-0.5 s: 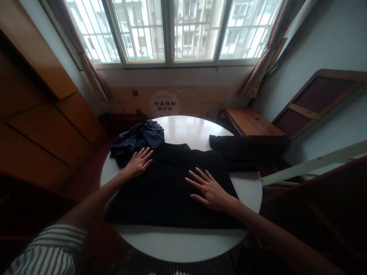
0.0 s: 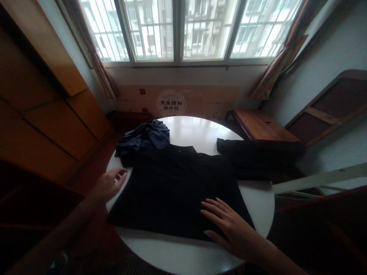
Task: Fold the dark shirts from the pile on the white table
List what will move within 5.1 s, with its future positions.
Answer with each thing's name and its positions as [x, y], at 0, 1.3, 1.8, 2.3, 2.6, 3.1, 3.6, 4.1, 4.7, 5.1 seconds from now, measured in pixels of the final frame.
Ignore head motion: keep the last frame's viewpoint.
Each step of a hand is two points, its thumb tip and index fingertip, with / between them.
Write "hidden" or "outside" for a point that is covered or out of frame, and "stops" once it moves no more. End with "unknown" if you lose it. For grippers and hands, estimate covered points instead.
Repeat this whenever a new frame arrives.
black collared shirt: [179, 191] [178, 191] [184, 192] [209, 196] [209, 197] [206, 197] [205, 197] [204, 198] [209, 196] [209, 192]
left hand: [128, 174]/[128, 174] [140, 172]/[137, 171] [156, 169]/[156, 161] [231, 187]/[226, 167] [200, 166]/[207, 164] [215, 158]/[213, 152] [214, 151]/[214, 148] [225, 160]/[228, 156] [206, 144]/[202, 139] [194, 155]/[185, 143]
right hand: [209, 231]/[200, 211] [191, 203]/[189, 201] [192, 174]/[185, 170] [227, 162]/[215, 160] [230, 205]/[232, 180] [234, 216]/[235, 188] [237, 221]/[235, 196] [235, 209]/[232, 195] [202, 263]/[193, 218] [190, 247]/[179, 210]

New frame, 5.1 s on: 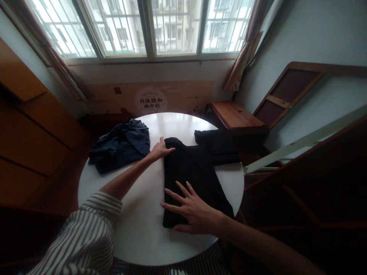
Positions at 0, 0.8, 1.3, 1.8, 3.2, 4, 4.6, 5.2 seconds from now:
black collared shirt: [192, 182] [174, 161] [174, 157] [175, 161] [174, 159] [175, 158] stops
left hand: [174, 149]/[165, 139] [169, 145]/[167, 141] [184, 187]/[181, 186] [152, 193]/[145, 193] [148, 192]/[147, 195] [184, 185]/[194, 179] [195, 183]/[202, 176] [193, 194]/[202, 184]
right hand: [174, 236]/[161, 205] [177, 143]/[175, 146] [186, 136]/[185, 136] [157, 139]/[162, 139] [205, 183]/[204, 187] [187, 134]/[187, 135] [188, 139]/[189, 129] [186, 137]/[185, 135]

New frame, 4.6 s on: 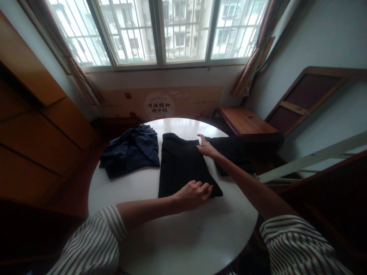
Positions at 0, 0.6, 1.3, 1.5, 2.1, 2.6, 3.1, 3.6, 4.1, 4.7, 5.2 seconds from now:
black collared shirt: [185, 165] [186, 167] [186, 173] [186, 173] [186, 173] [186, 173] [185, 172] [187, 172] [187, 171] [187, 169] [187, 148]
left hand: [205, 194]/[212, 187] [204, 206]/[212, 197] [175, 165]/[178, 163] [174, 150]/[179, 148] [173, 151]/[178, 148] [169, 149]/[172, 145] [172, 161]/[167, 149] [175, 167]/[173, 150] [174, 165]/[171, 153] [172, 166]/[170, 152] [165, 146]/[166, 138]
right hand: [197, 146]/[198, 136] [195, 144]/[194, 142] [186, 182]/[182, 175] [173, 177]/[167, 168] [173, 172]/[166, 165] [199, 203]/[189, 192] [195, 157]/[202, 157] [195, 158]/[196, 155] [197, 158]/[201, 149] [201, 160]/[202, 142] [206, 142]/[206, 128]

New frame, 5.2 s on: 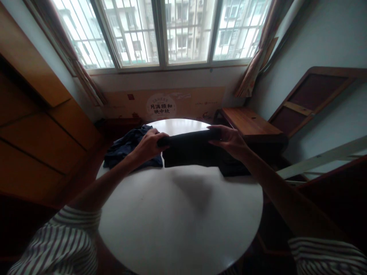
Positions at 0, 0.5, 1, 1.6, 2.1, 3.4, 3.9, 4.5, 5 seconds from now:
black collared shirt: [190, 148] [188, 177] [185, 178] [189, 175] [185, 170] [190, 162] [232, 153] [235, 153] [227, 153]
left hand: [167, 146]/[168, 139] [167, 195]/[171, 187] [181, 171]/[183, 161] [172, 185]/[183, 181] [172, 152]/[176, 149] [195, 142]/[186, 133] [234, 169]/[233, 152] [242, 178]/[239, 157] [244, 184]/[240, 163]
right hand: [208, 143]/[208, 129] [217, 192]/[214, 188] [188, 179]/[184, 165] [195, 165]/[196, 159] [186, 172]/[188, 169] [181, 166]/[189, 143] [236, 139]/[234, 140] [234, 136]/[233, 133] [210, 137]/[212, 135]

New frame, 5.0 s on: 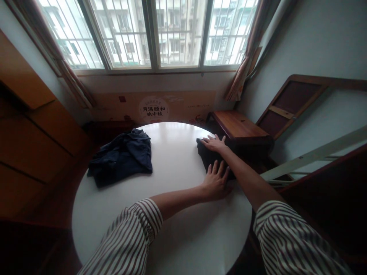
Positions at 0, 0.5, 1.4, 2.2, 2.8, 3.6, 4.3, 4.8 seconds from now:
navy blue shirt: [121, 160] [121, 160] [140, 171] [154, 177] [153, 180] [155, 176] [163, 169] [162, 176]
left hand: [235, 188]/[230, 167] [193, 200]/[196, 198] [160, 177]/[163, 180] [146, 168]/[146, 166] [139, 162]/[134, 166] [144, 174]/[145, 172] [139, 169]/[141, 168] [135, 161]/[139, 154]
right hand: [201, 141]/[203, 139] [178, 164]/[181, 167] [181, 165]/[178, 157] [207, 150]/[202, 149] [179, 172]/[180, 155] [186, 164]/[185, 158] [182, 169]/[182, 152] [195, 156]/[196, 158]

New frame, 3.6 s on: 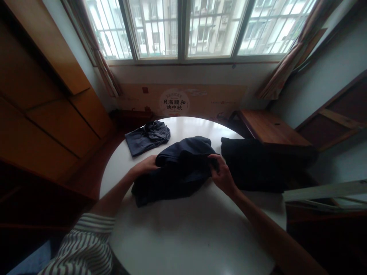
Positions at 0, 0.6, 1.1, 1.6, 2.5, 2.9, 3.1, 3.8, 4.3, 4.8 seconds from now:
navy blue shirt: [175, 171] [185, 166] [183, 173] [170, 156] [167, 161] [167, 160] [167, 161] [187, 158] [201, 164] [188, 165]
left hand: [163, 167]/[164, 165] [160, 162]/[161, 160] [156, 153]/[161, 147] [127, 115]/[133, 116] [147, 170]/[143, 175] [150, 165]/[137, 169] [144, 166]/[142, 170] [164, 178]/[168, 164] [158, 170]/[162, 167] [163, 136]/[168, 143]
right hand: [209, 165]/[208, 158] [203, 169]/[206, 151] [223, 158]/[222, 160] [209, 167]/[207, 167] [195, 177]/[192, 171] [190, 185]/[187, 181] [183, 193]/[179, 185] [243, 145]/[237, 146] [246, 152]/[249, 142] [205, 164]/[203, 164]

